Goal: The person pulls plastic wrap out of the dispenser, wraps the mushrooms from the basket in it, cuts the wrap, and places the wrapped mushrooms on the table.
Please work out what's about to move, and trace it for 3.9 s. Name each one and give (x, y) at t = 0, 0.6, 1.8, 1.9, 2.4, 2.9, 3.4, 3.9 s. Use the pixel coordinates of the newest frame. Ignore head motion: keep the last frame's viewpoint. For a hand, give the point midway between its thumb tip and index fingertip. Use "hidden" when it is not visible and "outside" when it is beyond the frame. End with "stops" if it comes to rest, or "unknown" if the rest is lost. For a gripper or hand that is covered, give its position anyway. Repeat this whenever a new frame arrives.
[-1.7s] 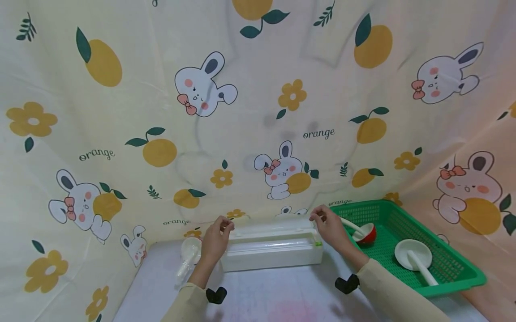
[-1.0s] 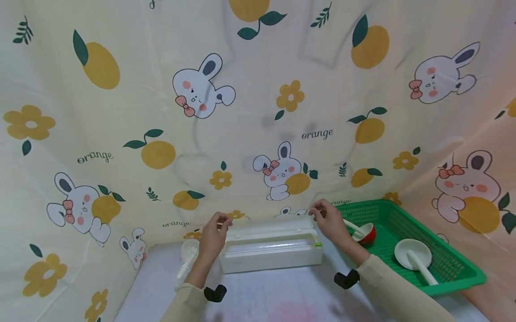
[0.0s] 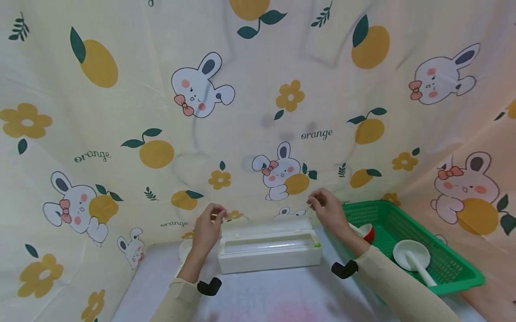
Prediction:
clear plastic wrap sheet: (268, 226) (267, 223) (266, 218) (266, 219) (267, 227) (270, 239) (273, 259) (275, 287)
left hand: (230, 210) (228, 205) (223, 198) (223, 197) (221, 212) (222, 234) (228, 263) (233, 299)
right hand: (314, 198) (314, 191) (313, 178) (314, 177) (320, 193) (326, 221) (330, 249) (329, 280)

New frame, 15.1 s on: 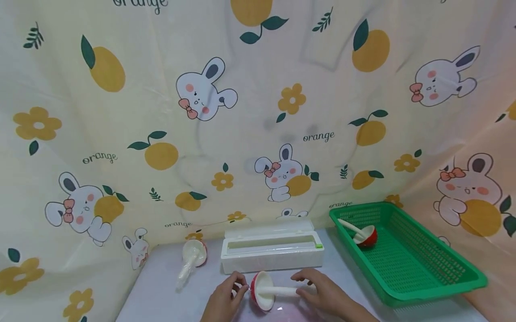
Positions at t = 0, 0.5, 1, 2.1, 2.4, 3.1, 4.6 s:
red-capped toy mushroom with white stem: (268, 291) (269, 292) (269, 292) (270, 289) (270, 287) (268, 285) (269, 277)
clear plastic wrap sheet: (280, 302) (284, 303) (286, 302) (285, 293) (283, 289) (276, 286) (275, 278)
left hand: (252, 285) (255, 285) (257, 284) (262, 283) (262, 284) (265, 283) (265, 274)
right hand: (298, 285) (320, 307) outside (323, 299) (314, 283) (297, 278) (295, 280)

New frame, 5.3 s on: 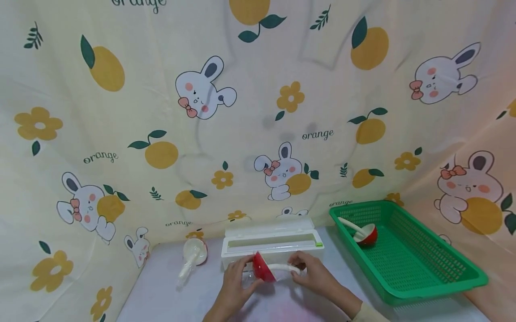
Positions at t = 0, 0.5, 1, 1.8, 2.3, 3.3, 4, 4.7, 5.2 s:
red-capped toy mushroom with white stem: (268, 267) (269, 260) (269, 257) (268, 248) (266, 237) (265, 221) (264, 211) (263, 204) (262, 200)
clear plastic wrap sheet: (274, 267) (275, 260) (276, 256) (275, 249) (273, 241) (273, 231) (272, 226) (272, 222) (271, 220)
left hand: (264, 267) (265, 261) (266, 256) (264, 249) (261, 239) (260, 223) (259, 214) (257, 206) (256, 202)
right hand: (295, 267) (294, 260) (293, 263) (292, 249) (290, 238) (289, 221) (288, 211) (288, 205) (287, 202)

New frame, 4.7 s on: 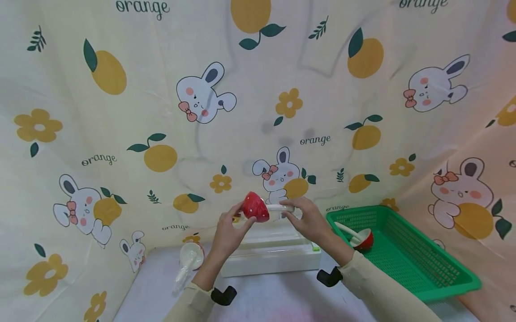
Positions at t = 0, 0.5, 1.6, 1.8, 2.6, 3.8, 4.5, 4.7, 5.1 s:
red-capped toy mushroom with white stem: (261, 207) (260, 204) (261, 246) (261, 250) (261, 250) (261, 241) (259, 230) (259, 228) (258, 225)
clear plastic wrap sheet: (270, 225) (269, 223) (268, 245) (268, 248) (268, 249) (268, 241) (267, 235) stops
left hand: (255, 210) (254, 206) (253, 240) (252, 240) (253, 255) (255, 245) (255, 236) (254, 232) (253, 228)
right hand: (286, 209) (285, 206) (281, 245) (281, 251) (283, 250) (283, 245) (284, 235) (284, 231) (283, 227)

